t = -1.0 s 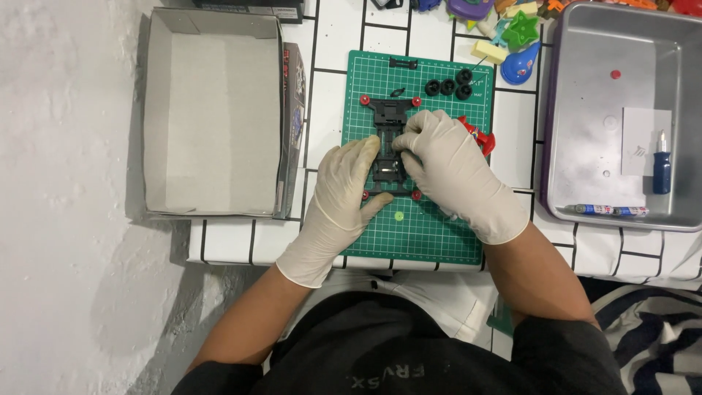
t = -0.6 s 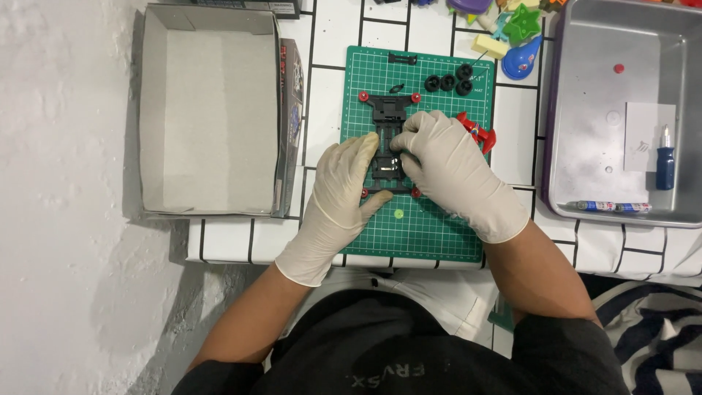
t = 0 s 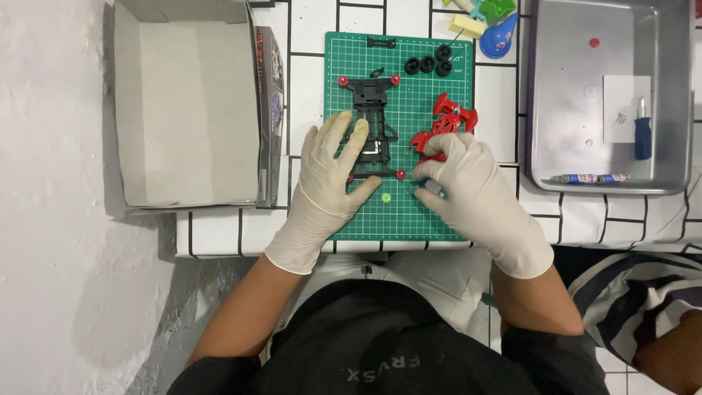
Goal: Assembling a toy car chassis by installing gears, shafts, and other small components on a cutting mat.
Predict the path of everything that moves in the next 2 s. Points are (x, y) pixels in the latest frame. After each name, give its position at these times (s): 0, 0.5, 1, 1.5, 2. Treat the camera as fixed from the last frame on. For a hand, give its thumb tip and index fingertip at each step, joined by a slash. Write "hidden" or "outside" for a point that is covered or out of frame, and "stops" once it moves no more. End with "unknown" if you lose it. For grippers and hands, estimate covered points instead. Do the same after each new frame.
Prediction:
tiny metal part: hidden (399, 192) (378, 186) (367, 182) hidden
left hand: (383, 178)/(366, 121) (389, 193)/(382, 147) (382, 191)/(380, 174) (372, 185)/(366, 172) (380, 180)/(351, 128)
right hand: (424, 192)/(422, 182) (409, 197)/(409, 193) (388, 185)/(388, 186) (371, 180)/(372, 179) (373, 145)/(377, 148)

